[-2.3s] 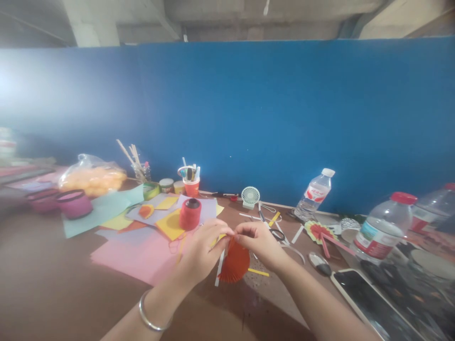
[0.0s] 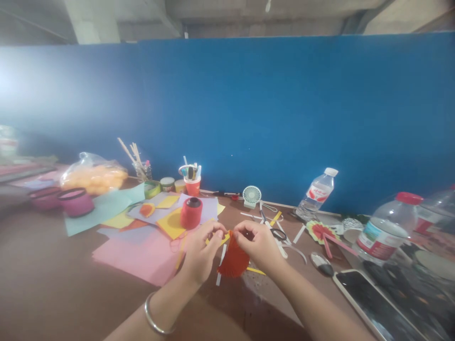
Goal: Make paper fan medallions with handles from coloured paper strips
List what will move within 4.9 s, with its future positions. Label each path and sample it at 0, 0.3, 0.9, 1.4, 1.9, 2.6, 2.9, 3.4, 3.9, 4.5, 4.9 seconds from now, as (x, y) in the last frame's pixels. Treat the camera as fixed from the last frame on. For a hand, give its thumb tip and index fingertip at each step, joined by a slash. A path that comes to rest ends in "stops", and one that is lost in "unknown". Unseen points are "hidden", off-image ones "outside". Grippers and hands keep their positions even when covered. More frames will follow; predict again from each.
orange pleated paper fan: (234, 258) (233, 256) (234, 259) (233, 253) (232, 255) (233, 267) (232, 267) (231, 260) stops
left hand: (220, 230)/(224, 237) (225, 235)/(225, 239) (224, 232)/(227, 236) (229, 235)/(232, 238) (233, 237)/(231, 238) (229, 246)/(226, 246) (231, 247)/(229, 247) (231, 243)/(228, 243) stops

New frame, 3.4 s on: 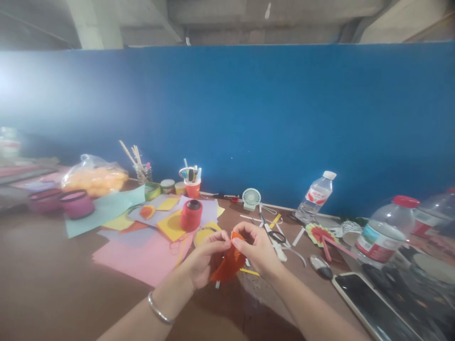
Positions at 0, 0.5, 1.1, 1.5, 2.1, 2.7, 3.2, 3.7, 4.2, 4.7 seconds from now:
left hand: (231, 245)/(227, 245) (230, 241)/(228, 244) (233, 240)/(229, 244) (232, 242)/(228, 245) (230, 245)/(228, 243) (230, 242)/(226, 242) (229, 241)/(234, 241) (227, 239)/(230, 242) (226, 239)/(229, 243) (222, 233)/(223, 236)

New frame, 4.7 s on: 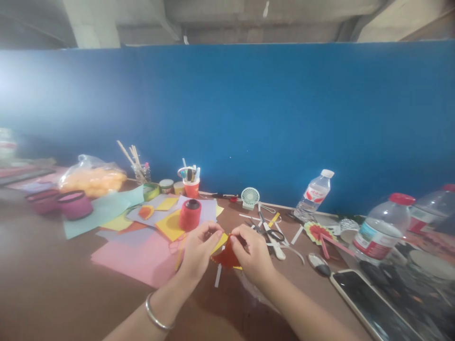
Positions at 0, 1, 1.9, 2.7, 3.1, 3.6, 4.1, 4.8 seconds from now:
orange pleated paper fan: (228, 254) (232, 252) (232, 252) (232, 260) (227, 272) (222, 239) (214, 227) (216, 229)
yellow paper handle strip: (238, 268) (238, 268) (238, 268) (238, 268) (238, 268) (238, 268) (235, 270) (238, 237)
left hand: (221, 232)/(222, 235) (225, 238)/(228, 242) (230, 238)/(231, 241) (229, 246)/(227, 246) (228, 259)/(237, 253) (222, 231)/(227, 233) (211, 224)/(210, 222) (217, 226)/(212, 218)
right hand: (234, 238)/(232, 246) (237, 230)/(236, 238) (239, 229)/(237, 235) (239, 233)/(238, 240) (239, 241)/(235, 250) (240, 226)/(235, 218) (243, 272)/(240, 272) (240, 232)/(236, 233)

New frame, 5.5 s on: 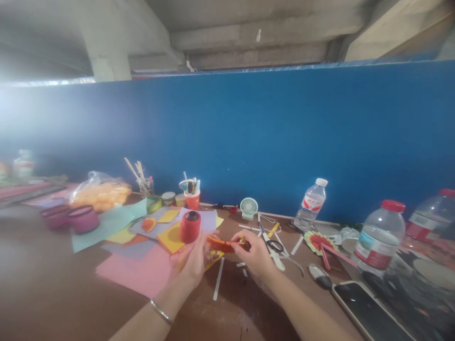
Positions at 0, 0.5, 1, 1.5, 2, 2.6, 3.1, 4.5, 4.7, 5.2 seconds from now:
orange pleated paper fan: (221, 245) (221, 243) (216, 240) (214, 240) (214, 241) (214, 239) (214, 240) (211, 237) stops
yellow paper handle strip: (242, 242) (241, 240) (237, 233) (228, 239) (227, 239) (226, 241) (233, 241) (224, 243) stops
left hand: (209, 233)/(219, 234) (220, 244)/(211, 231) (218, 239)/(209, 224) stops
right hand: (236, 244)/(233, 245) (232, 243)/(228, 235) (239, 235)/(235, 227) (233, 244)/(227, 235) (233, 243)/(230, 245) (230, 245)/(228, 243) (233, 237)/(232, 236) (229, 246)/(223, 243) stops

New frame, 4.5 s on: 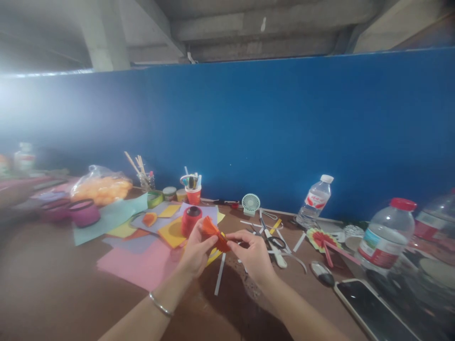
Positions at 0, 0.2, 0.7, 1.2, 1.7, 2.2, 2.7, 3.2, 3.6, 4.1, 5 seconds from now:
orange pleated paper fan: (213, 233) (213, 233) (212, 233) (210, 232) (208, 233) (206, 230) (204, 229) (205, 227) (207, 229) (210, 231) (217, 234)
left hand: (218, 236)/(211, 221) (218, 236)/(211, 221) (219, 236)/(212, 222) (222, 239)/(213, 220) (221, 242)/(213, 218) (216, 236)/(212, 218) (211, 235)/(208, 219) (215, 230)/(210, 224) (218, 231)/(212, 225) (222, 237)/(215, 226) (226, 241)/(221, 231)
right hand: (231, 242)/(225, 239) (230, 242)/(224, 239) (230, 243)/(224, 239) (230, 244)/(221, 240) (231, 249)/(220, 244) (227, 250)/(222, 242) (225, 257)/(227, 250) (227, 251)/(222, 242) (229, 247)/(224, 242) (230, 243)/(226, 243) (234, 244)/(231, 249)

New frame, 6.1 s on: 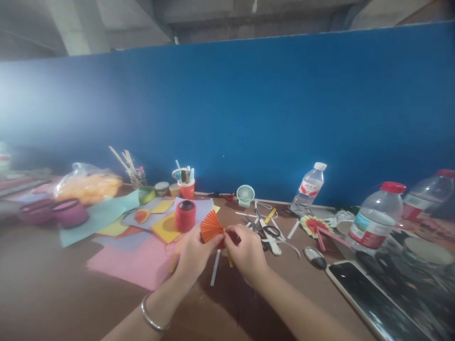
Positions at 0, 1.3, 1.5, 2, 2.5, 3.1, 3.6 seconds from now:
orange pleated paper fan: (212, 228) (209, 225) (216, 224) (226, 230) (225, 236) (224, 234) (223, 242)
yellow paper handle strip: (230, 258) (217, 253) (214, 256) (217, 236) (214, 239) hidden hidden
left hand: (220, 234)/(218, 230) (215, 232)/(216, 229) (218, 234)/(218, 229) (225, 240)/(221, 223) (223, 240)/(222, 238) (220, 239)/(221, 234) (220, 234)/(220, 228)
right hand: (228, 235)/(226, 239) (219, 242)/(218, 240) (219, 243)/(220, 224) (224, 234)/(224, 230) (227, 239)/(226, 233) (228, 241)/(225, 230) (225, 245)/(225, 242)

